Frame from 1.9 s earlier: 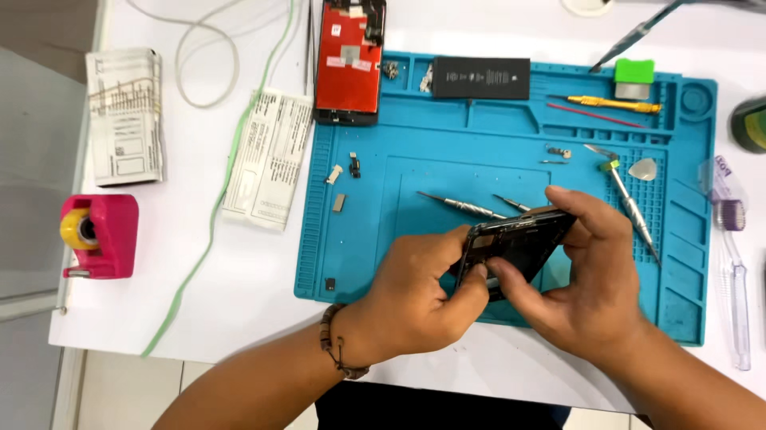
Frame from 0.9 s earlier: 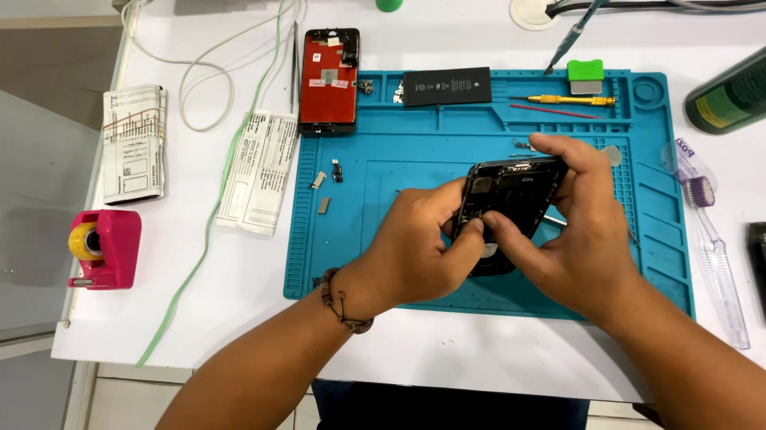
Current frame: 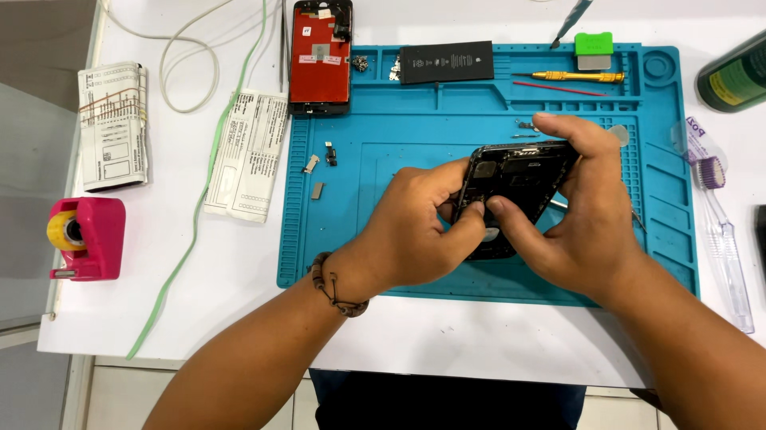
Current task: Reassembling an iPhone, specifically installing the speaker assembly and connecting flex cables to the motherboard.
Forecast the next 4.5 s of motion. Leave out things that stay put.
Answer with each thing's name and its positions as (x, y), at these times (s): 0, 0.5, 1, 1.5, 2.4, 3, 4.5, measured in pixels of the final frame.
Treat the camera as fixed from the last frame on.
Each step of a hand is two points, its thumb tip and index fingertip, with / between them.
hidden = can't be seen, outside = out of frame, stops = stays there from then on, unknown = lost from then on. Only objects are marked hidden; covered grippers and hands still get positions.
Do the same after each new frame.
left hand: (475, 208)/(490, 209) (475, 208)/(487, 206) (473, 208)/(488, 203) (477, 210)/(492, 205) (477, 216)/(470, 217) stops

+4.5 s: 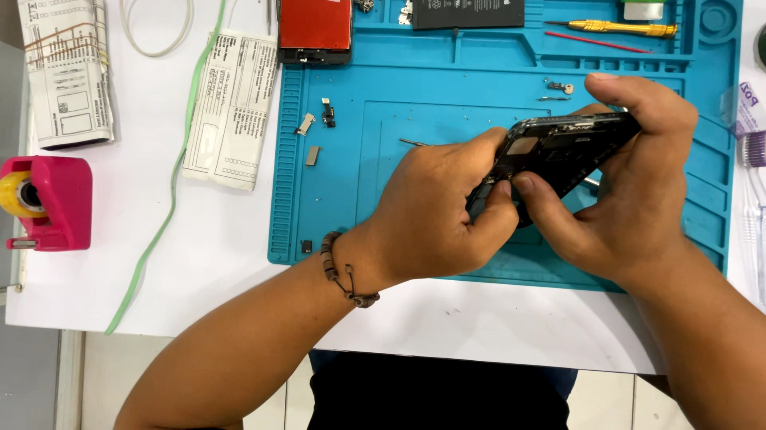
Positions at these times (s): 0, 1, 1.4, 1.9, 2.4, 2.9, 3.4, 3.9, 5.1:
opened black iPhone housing: (543, 165) (544, 167) (545, 167) (543, 168) (542, 170) (539, 175) (536, 182) (539, 184) (544, 180)
left hand: (502, 190)/(491, 191) (502, 185)/(485, 191) (503, 188)/(488, 193) (501, 188)/(489, 193) (500, 183)/(502, 183) (500, 165)/(538, 126) (503, 160)/(537, 144) (502, 165)/(535, 151) (496, 172)/(506, 178)
right hand: (529, 172)/(604, 86) (529, 174)/(606, 88) (530, 172)/(607, 88) (528, 171)/(605, 88) (524, 171)/(600, 89) (554, 147)/(598, 73) (558, 150)/(602, 81) (554, 152)/(598, 87) (528, 163)/(584, 87)

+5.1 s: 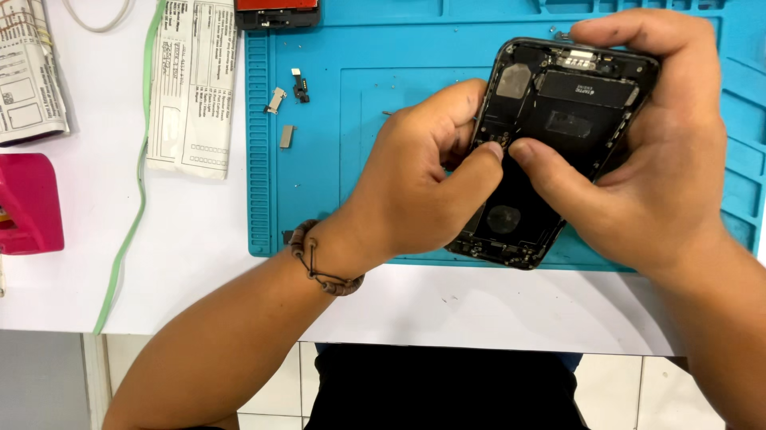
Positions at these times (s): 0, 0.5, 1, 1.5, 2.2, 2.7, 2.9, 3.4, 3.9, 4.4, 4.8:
opened black iPhone housing: (547, 155) (552, 154) (554, 155) (553, 156) (551, 154) (552, 155) (550, 156) (552, 172) (557, 173) (559, 166) (563, 165)
left hand: (489, 148)/(501, 154) (496, 153)/(482, 166) (495, 156)/(482, 168) (496, 154)/(493, 164) (496, 154)/(493, 164) (499, 157)/(509, 158) (498, 155)/(497, 162) (504, 157)/(534, 140) (510, 156)/(541, 136) (512, 152)/(542, 126) (515, 153)/(546, 124)
right hand: (529, 134)/(598, 33) (533, 139)/(601, 41) (534, 138)/(608, 41) (534, 137)/(606, 42) (534, 139)/(602, 41) (536, 140)/(602, 44) (533, 143)/(600, 43) (564, 139)/(601, 51) (574, 130)/(605, 51) (545, 132)/(601, 42) (551, 132)/(604, 39)

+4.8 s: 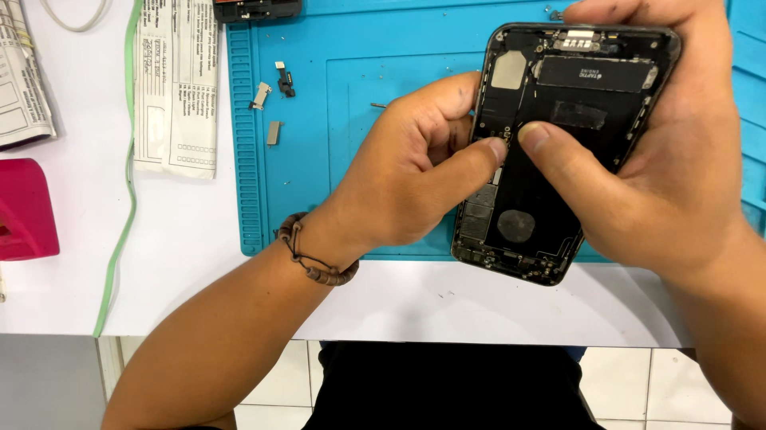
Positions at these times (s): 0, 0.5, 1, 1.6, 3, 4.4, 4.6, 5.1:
opened black iPhone housing: (557, 155) (558, 154) (554, 152) (541, 151) (549, 155) (546, 165) stops
left hand: (505, 144)/(538, 112) (507, 143)/(541, 114) (501, 143)/(533, 121) (488, 146)/(513, 133) (497, 149)/(533, 119) (492, 149)/(530, 119) (495, 151)/(531, 114) (498, 151)/(537, 117)
right hand: (544, 120)/(597, 17) (546, 121)/(601, 21) (535, 123)/(599, 20) (519, 133)/(586, 25) (545, 125)/(584, 29) (570, 107)/(590, 35) (569, 109)/(592, 35) (568, 109)/(583, 42)

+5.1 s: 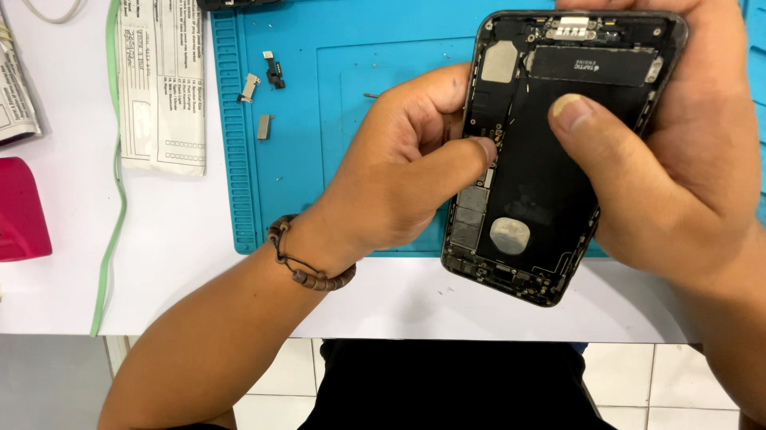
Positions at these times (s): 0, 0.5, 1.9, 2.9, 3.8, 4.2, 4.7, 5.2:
opened black iPhone housing: (551, 159) (549, 159) (549, 160) (548, 159) (568, 136) (571, 132) (566, 134) (565, 134)
left hand: (496, 144)/(538, 106) (498, 142)/(540, 108) (494, 144)/(537, 111) (497, 144)/(534, 107) (492, 183)/(492, 161) (496, 188)/(520, 139) (492, 184)/(512, 141) (480, 178)/(471, 164)
right hand: (572, 99)/(589, 23) (575, 96)/(595, 24) (578, 99)/(596, 19) (571, 96)/(596, 18) (540, 155)/(584, 71) (521, 159)/(537, 117) (517, 158)/(528, 128) (531, 149)/(625, 1)

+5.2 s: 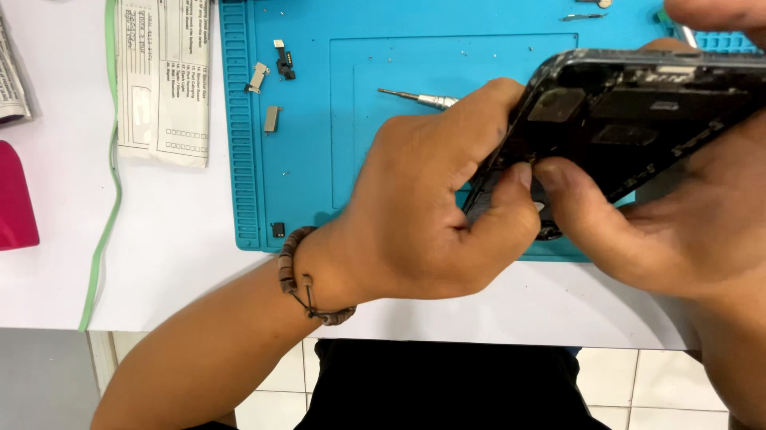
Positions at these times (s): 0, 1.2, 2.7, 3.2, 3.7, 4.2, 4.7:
opened black iPhone housing: (598, 137) (581, 143) (513, 130) (482, 168) (465, 183) (435, 184) (435, 184)
left hand: (512, 180)/(504, 165) (523, 139)/(562, 114) (495, 101)/(513, 69) (454, 152)/(491, 121) (445, 172)/(466, 149) (431, 156)/(454, 133) (420, 158)/(446, 144)
right hand: (555, 152)/(664, 4) (607, 102)/(652, 15) (550, 125)/(568, 39) (524, 140)/(547, 108) (490, 157)/(513, 145) (463, 315)/(524, 307) (432, 298)/(503, 284)

